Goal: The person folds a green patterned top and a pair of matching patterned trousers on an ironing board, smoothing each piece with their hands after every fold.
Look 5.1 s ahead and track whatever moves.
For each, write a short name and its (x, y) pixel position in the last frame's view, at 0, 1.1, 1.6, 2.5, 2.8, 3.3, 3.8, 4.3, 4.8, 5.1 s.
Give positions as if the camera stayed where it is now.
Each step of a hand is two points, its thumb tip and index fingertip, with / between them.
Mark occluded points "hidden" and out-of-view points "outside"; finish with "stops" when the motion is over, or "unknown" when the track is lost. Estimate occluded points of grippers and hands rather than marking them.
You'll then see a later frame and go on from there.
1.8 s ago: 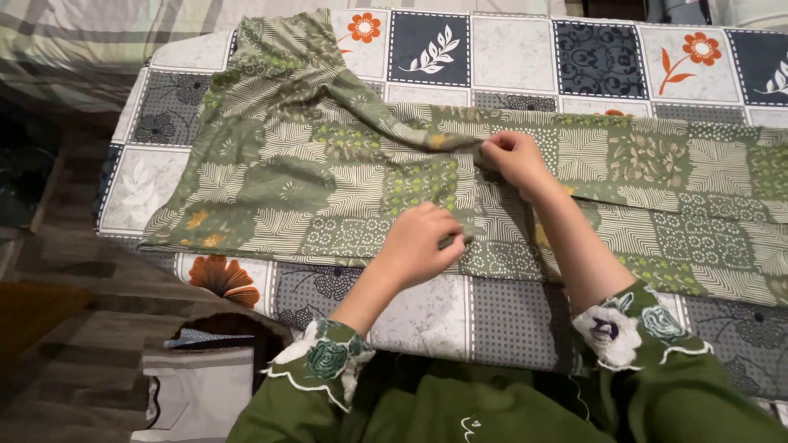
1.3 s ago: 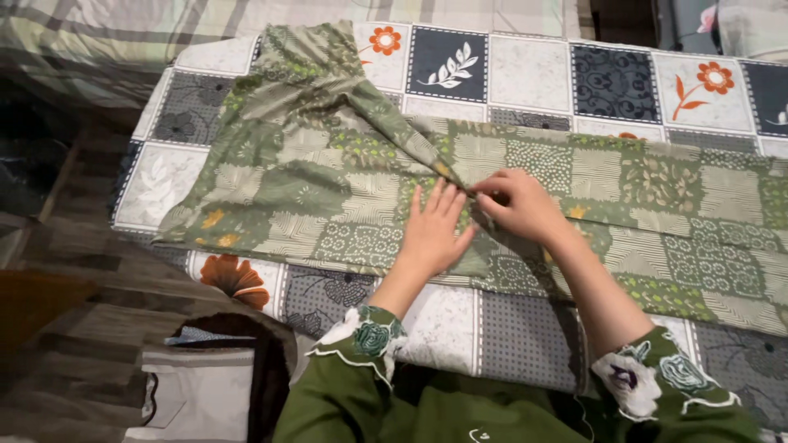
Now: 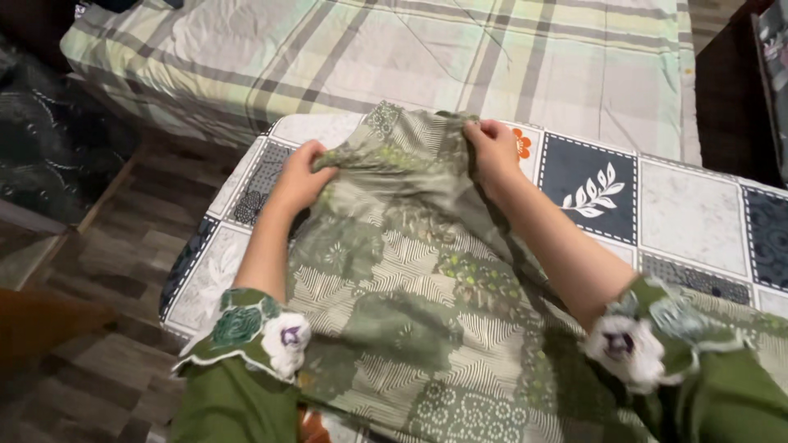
green patterned top: (480, 314) (494, 353) (507, 359) (533, 342) (544, 338) (546, 350) (539, 377) (527, 407) (531, 435) outside
left hand: (338, 171)/(329, 159) (303, 180)/(309, 170) (241, 203)/(248, 191) (315, 181)/(293, 179) (296, 143)/(281, 144) (302, 175)/(288, 168) (231, 231)/(232, 224) outside outside outside
right hand: (467, 126)/(469, 129) (378, 270)/(375, 248) (470, 382)/(455, 365) (490, 339)/(480, 326) (505, 331)/(498, 311) (513, 338)/(495, 320) (443, 381)/(430, 371) outside outside outside

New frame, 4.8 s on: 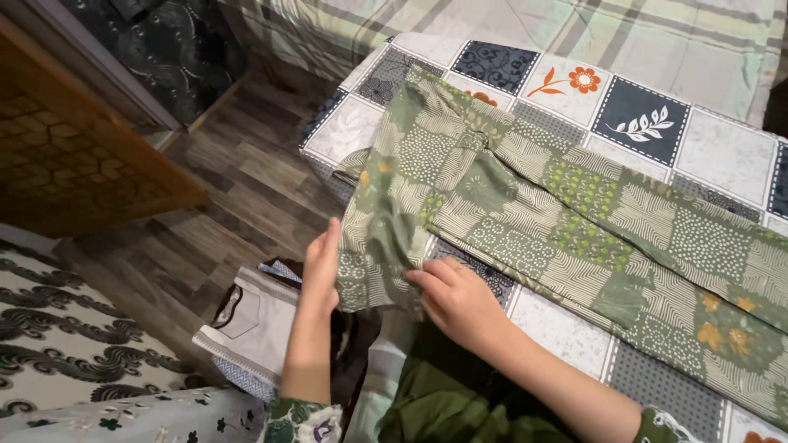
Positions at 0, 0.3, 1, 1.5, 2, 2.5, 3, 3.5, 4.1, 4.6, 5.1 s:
green patterned top: (573, 234) (575, 234) (581, 224) (584, 227) (591, 228) (593, 224) (594, 227) (573, 216) (574, 209) (594, 230) (617, 239)
left hand: (333, 220)/(342, 229) (335, 236)/(343, 237) (438, 166)/(448, 159) (500, 168)/(492, 146) (509, 174)/(500, 147) (488, 141)/(480, 127) (392, 82)/(396, 70) (408, 75)/(418, 73) (398, 63)/(397, 68) (467, 127)/(470, 121) (491, 144)/(467, 124)
right hand: (422, 290)/(409, 277) (418, 294)/(415, 251) (629, 182)/(627, 192) (650, 199)/(639, 212) (653, 208)/(673, 194) (624, 213)/(645, 186) (474, 202)/(479, 182) (459, 161)/(459, 145) (479, 164)/(468, 154) (638, 207)/(659, 195) (619, 226)/(640, 197)

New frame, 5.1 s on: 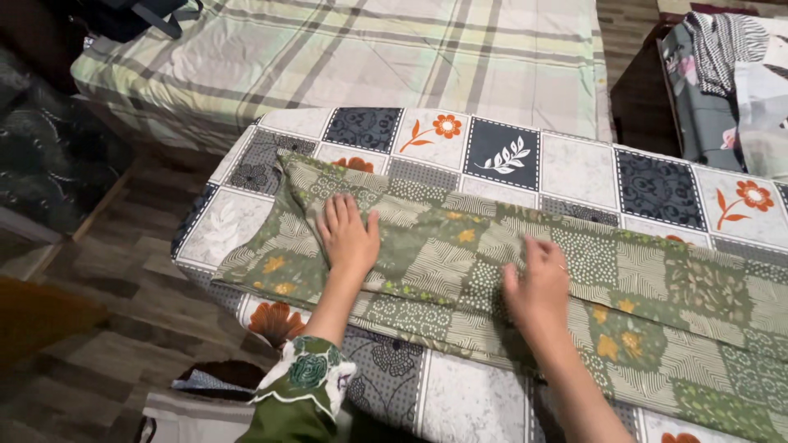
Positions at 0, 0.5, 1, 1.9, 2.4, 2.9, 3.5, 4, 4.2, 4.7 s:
green patterned top: (511, 281) (503, 284) (495, 284) (529, 294) (554, 305) (543, 301) (568, 291) (451, 271) (439, 265) (421, 257)
left hand: (375, 215)/(348, 198) (387, 222)/(374, 201) (385, 221)/(372, 199) (629, 299)/(628, 269) (644, 316)/(654, 290) (639, 318)/(651, 292) (625, 296)/(636, 271) (608, 227)/(584, 236) (557, 252)/(554, 226) (383, 211)/(378, 189)
right hand: (509, 268)/(518, 237) (412, 248)/(420, 218) (483, 270)/(511, 242) (711, 307)/(741, 289) outside outside outside (579, 269)/(577, 224) (586, 268)/(561, 224) (601, 269)/(591, 243)

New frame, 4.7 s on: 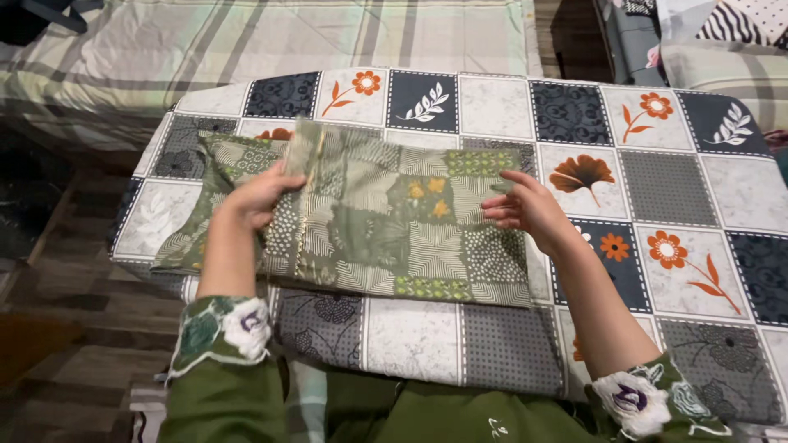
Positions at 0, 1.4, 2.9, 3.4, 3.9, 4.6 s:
green patterned top: (363, 215) (343, 219) (506, 238) (509, 239) (504, 236) (499, 238)
left hand: (303, 174)/(299, 155) (283, 186)/(277, 166) (385, 171)/(378, 160) (410, 160)/(403, 153) (403, 164)/(387, 163) (443, 183)/(443, 157)
right hand: (509, 194)/(502, 173) (483, 210)/(488, 218) (589, 256)/(594, 235) (508, 240)/(503, 214) (506, 242)/(503, 215) (484, 206)/(474, 181)

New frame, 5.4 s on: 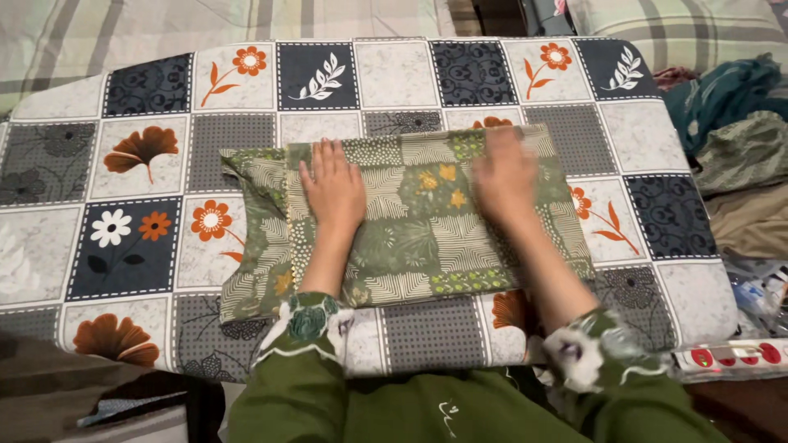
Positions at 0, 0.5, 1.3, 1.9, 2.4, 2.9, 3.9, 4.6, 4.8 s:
green patterned top: (400, 221) (400, 221) (400, 221) (400, 221) (400, 221) (405, 224) (335, 227) (328, 230) (321, 232)
left hand: (357, 169)/(339, 143) (373, 210)/(348, 179) (414, 166)/(401, 143) (400, 124)/(389, 102) (413, 205)/(401, 175) (417, 273)/(410, 239) (276, 199)/(276, 183) (260, 299)/(251, 297) (235, 309)/(234, 311)
right hand: (479, 159)/(491, 130) (464, 217)/(477, 188) (407, 249)/(403, 211) (406, 251)/(406, 212) (519, 199)/(548, 179) (550, 203)/(549, 195) (288, 239)/(270, 220) (250, 162)/(252, 155) (243, 159)/(237, 151)

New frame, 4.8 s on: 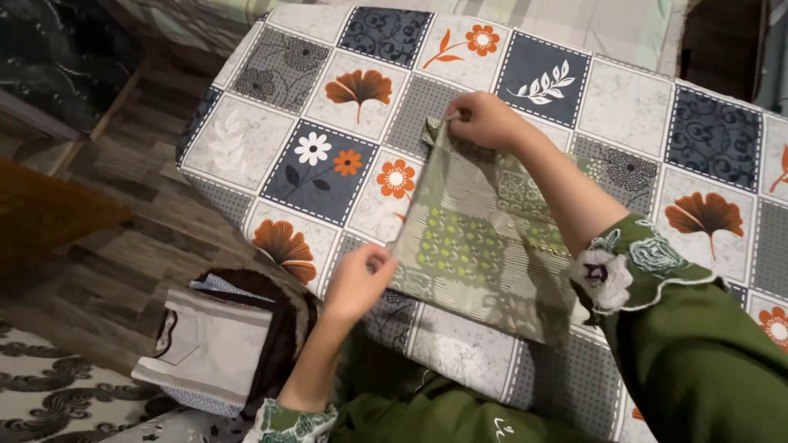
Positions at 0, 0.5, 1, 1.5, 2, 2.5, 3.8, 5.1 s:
green patterned top: (492, 228) (484, 225) (504, 191) (704, 104) (593, 214) (592, 233) (585, 226) (580, 233)
left hand: (396, 263)/(389, 262) (391, 261)/(374, 262) (403, 202)/(393, 197) (546, 140)/(553, 131) (485, 271)/(494, 268) (499, 281)/(510, 271) (511, 283)/(507, 274) (561, 210)/(555, 177)
right hand: (453, 129)/(448, 119) (437, 130)/(431, 115) (536, 55)/(527, 50) outside (669, 316)/(668, 309) (685, 324)/(676, 315) (641, 307)/(640, 296) (621, 229)/(629, 202)

